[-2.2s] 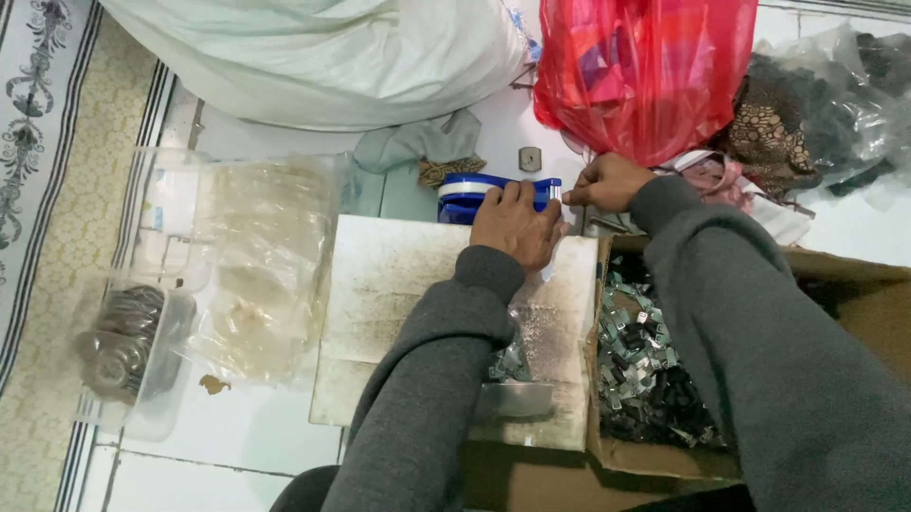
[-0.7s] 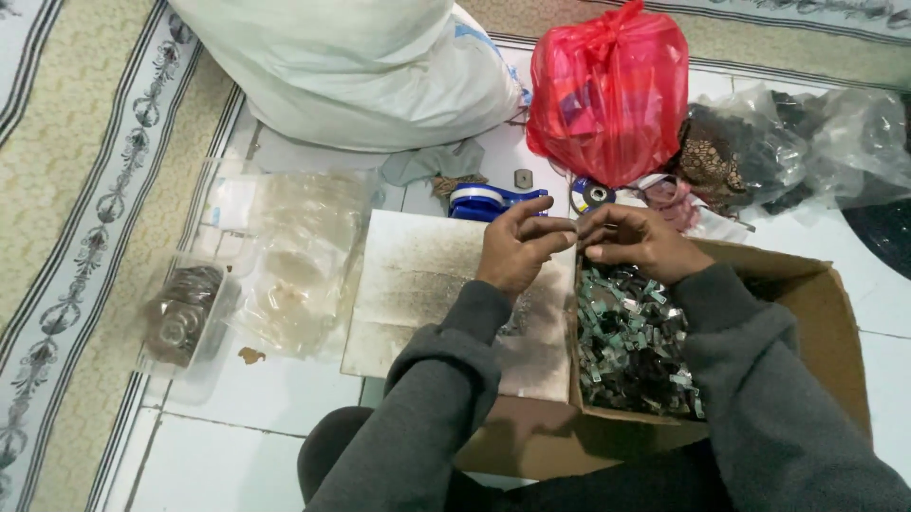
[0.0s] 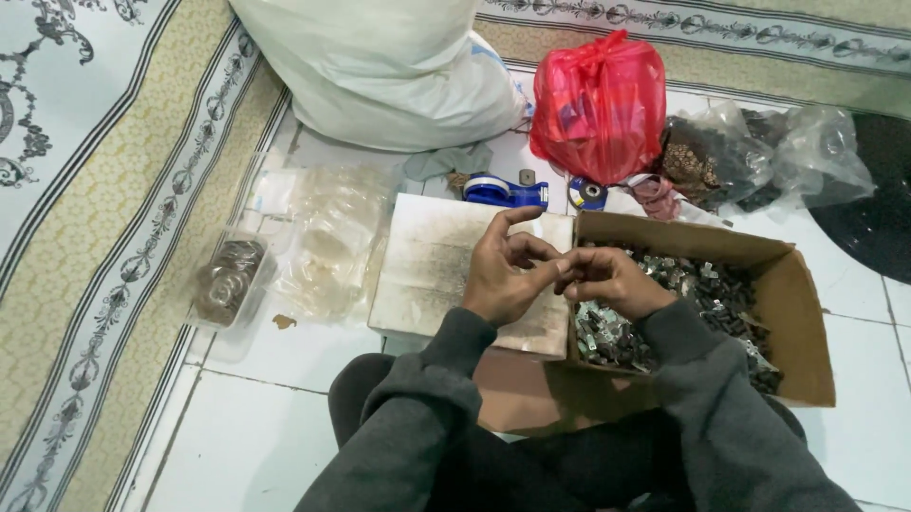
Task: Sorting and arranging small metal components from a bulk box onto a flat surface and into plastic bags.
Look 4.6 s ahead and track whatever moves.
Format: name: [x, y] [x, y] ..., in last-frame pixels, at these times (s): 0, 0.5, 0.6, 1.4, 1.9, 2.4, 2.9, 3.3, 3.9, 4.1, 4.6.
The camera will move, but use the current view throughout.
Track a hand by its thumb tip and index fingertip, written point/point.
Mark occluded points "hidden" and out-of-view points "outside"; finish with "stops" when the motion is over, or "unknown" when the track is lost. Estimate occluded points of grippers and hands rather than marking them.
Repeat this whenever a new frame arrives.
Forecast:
strip of clear tape: [565, 269] [548, 291] [546, 292] [517, 309] [500, 280] [496, 277] [495, 278] hidden hidden hidden hidden
left hand: [567, 264]/[540, 208] [540, 278]/[504, 237] [536, 282]/[499, 243] [498, 317]/[474, 260] [486, 290]/[477, 278] [476, 280]/[471, 280] [474, 278]/[466, 278] [473, 279]/[466, 278] [474, 279]/[469, 277] [475, 279]/[468, 278] [523, 313]/[500, 291]
right hand: [566, 298]/[554, 276] [568, 305]/[553, 290] [565, 300]/[556, 294] [532, 303]/[544, 267] [519, 278]/[529, 254] [516, 275]/[530, 252] [512, 282]/[517, 275] [503, 274]/[510, 261] [498, 276]/[506, 261] [497, 278]/[506, 261] [492, 262]/[499, 259]

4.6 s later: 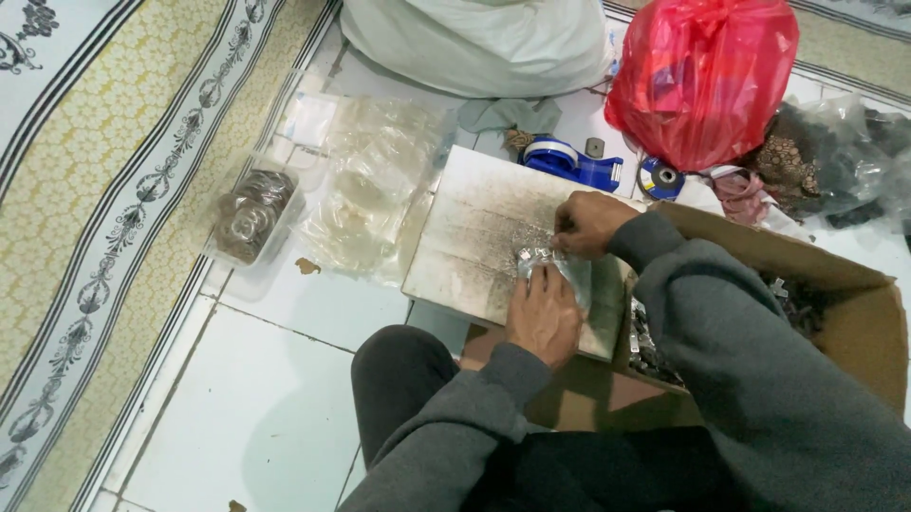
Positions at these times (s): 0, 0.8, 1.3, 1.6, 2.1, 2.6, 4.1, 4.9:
small clear plastic bag of metal clips: [555, 277] [557, 274] [563, 278] [560, 281] [560, 286] [556, 287] [558, 286] [583, 286]
left hand: [582, 309]/[560, 280] [590, 325]/[566, 275] [566, 271]/[536, 242] [562, 275]/[531, 249] [564, 293]/[541, 243] [555, 286]/[543, 257] [529, 341]/[552, 255] [594, 295]/[578, 283]
right hand: [555, 244]/[561, 242] [551, 239]/[557, 235] [553, 241]/[558, 230] [564, 232]/[565, 230] [570, 258]/[557, 247] [560, 272]/[553, 257] [557, 306]/[556, 277] [598, 272]/[599, 255]

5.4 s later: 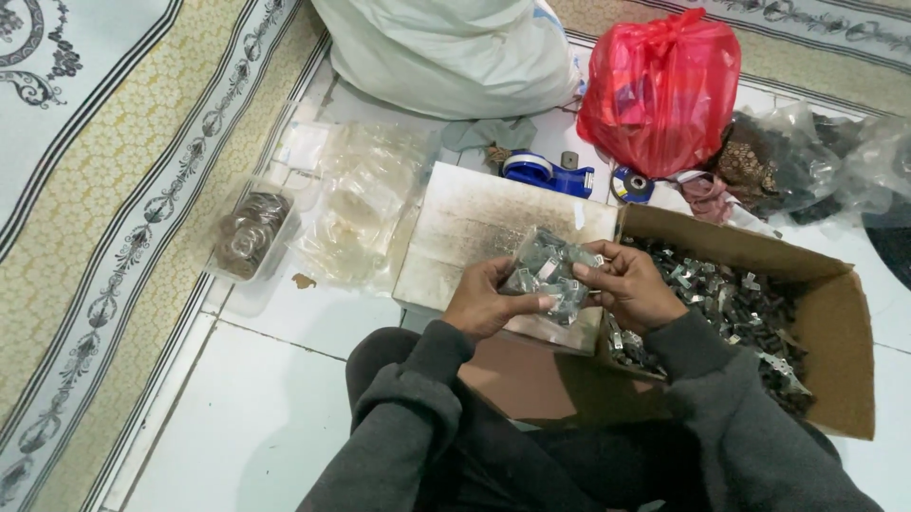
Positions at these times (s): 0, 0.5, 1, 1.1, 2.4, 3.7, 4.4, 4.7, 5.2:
small clear plastic bag of metal clips: [551, 274] [470, 233] [308, 234] [295, 239] [235, 213] [245, 212] stops
left hand: [563, 301]/[545, 274] [465, 242]/[451, 213] [299, 249]/[281, 239] [285, 257]/[264, 248] [235, 221]/[214, 217] [441, 237]/[418, 200] [631, 328]/[629, 317] [624, 343]/[619, 318] [615, 341]/[614, 344]
right hand: [573, 268]/[570, 253] [495, 227]/[497, 213] [325, 222]/[323, 209] [311, 228]/[317, 214] [266, 241]/[249, 204] [693, 316]/[689, 295] [678, 320]/[670, 309] [634, 326]/[622, 310] [625, 338]/[629, 329]

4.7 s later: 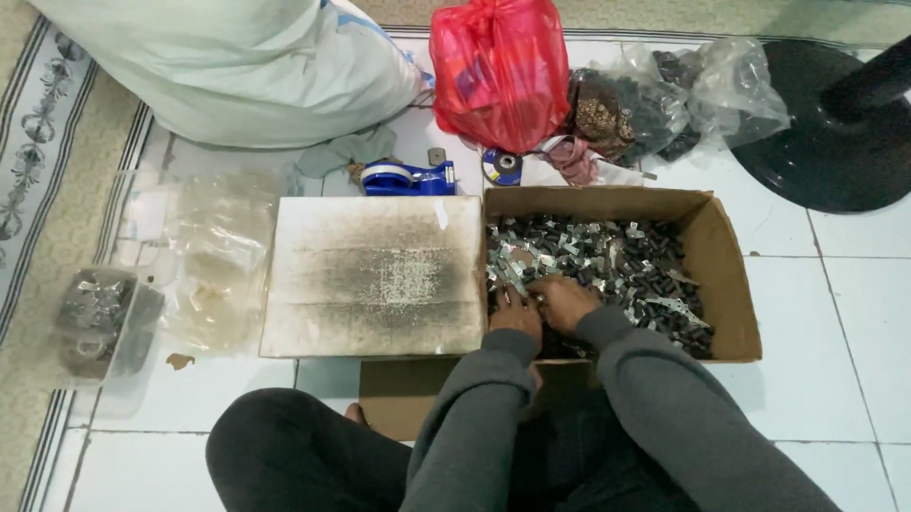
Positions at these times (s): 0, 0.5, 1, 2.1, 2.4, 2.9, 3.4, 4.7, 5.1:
small bunch of silver metal clips: hidden hidden [561, 304] [564, 295] [563, 297] [503, 262] [407, 265] [399, 273] [399, 273]
left hand: [534, 327]/[525, 302] [531, 325]/[532, 328] [564, 315]/[552, 304] [562, 309]/[560, 287] [562, 305]/[559, 289] [512, 275]/[493, 247] [406, 281]/[402, 258] [522, 327]/[516, 328] [540, 325]/[538, 298]
right hand: [541, 306]/[528, 292] [541, 319]/[544, 308] [571, 302]/[566, 295] [574, 289]/[561, 277] [561, 306]/[556, 278] [508, 263]/[505, 241] [422, 273]/[409, 252] [549, 344]/[538, 318] [564, 304]/[561, 296]

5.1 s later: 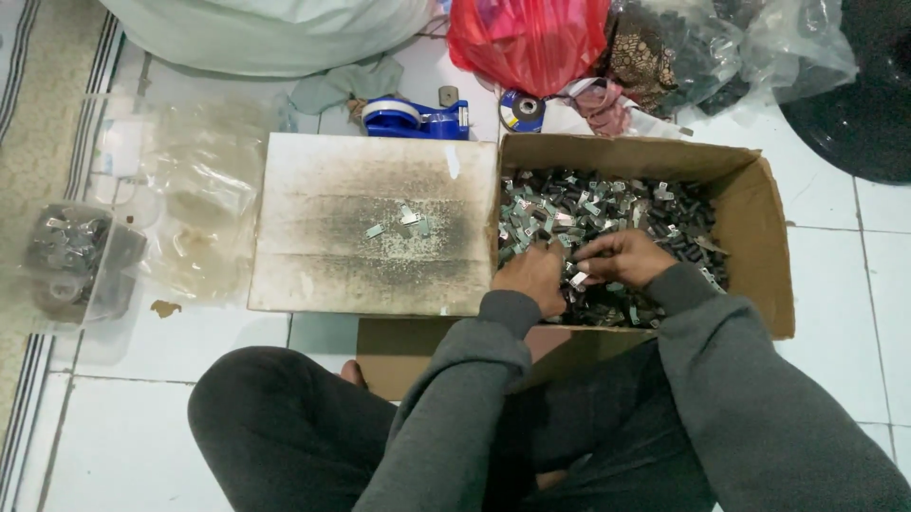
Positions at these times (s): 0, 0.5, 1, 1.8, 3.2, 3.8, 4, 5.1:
small bunch of silver metal clips: [575, 274] [566, 253] [566, 255] [557, 258] [558, 243] [575, 250] [576, 250] [582, 254]
left hand: [553, 288]/[553, 258] [562, 253]/[564, 230] [565, 247]/[570, 236] [549, 238]/[552, 235] [550, 247]/[554, 243] [561, 254]/[563, 232] [578, 267]/[566, 240] [566, 253]/[570, 245]
right hand: [581, 266]/[577, 258] [578, 258]/[564, 242] [574, 261]/[568, 235] [567, 278]/[564, 242] [604, 243]/[594, 242] [584, 243]/[563, 234] [602, 248]/[569, 236] [582, 244]/[579, 231]

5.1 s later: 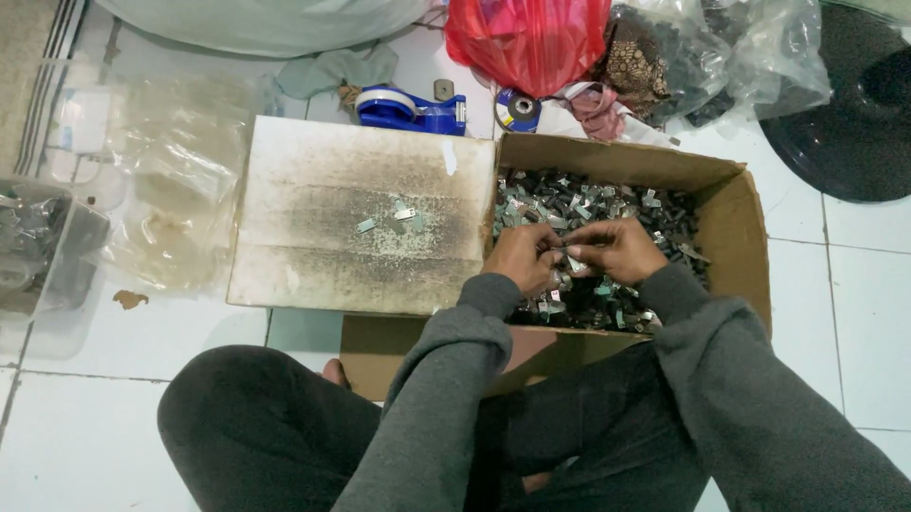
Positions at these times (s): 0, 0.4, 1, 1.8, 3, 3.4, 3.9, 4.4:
small bunch of silver metal clips: [568, 259] [572, 252] [536, 207] [392, 217] [375, 219] stops
left hand: [555, 258]/[558, 250] [559, 240]/[561, 236] [523, 202]/[528, 197] [359, 218]/[362, 200] [533, 275]/[527, 272] [532, 274]/[528, 271] [539, 316]/[525, 297] [572, 282]/[571, 267]
right hand: [570, 250]/[568, 236] [572, 244]/[570, 231] [539, 214]/[538, 190] [407, 208]/[390, 196] [545, 287]/[542, 275] [544, 281]/[539, 266] [547, 320]/[552, 307] [567, 285]/[563, 277]

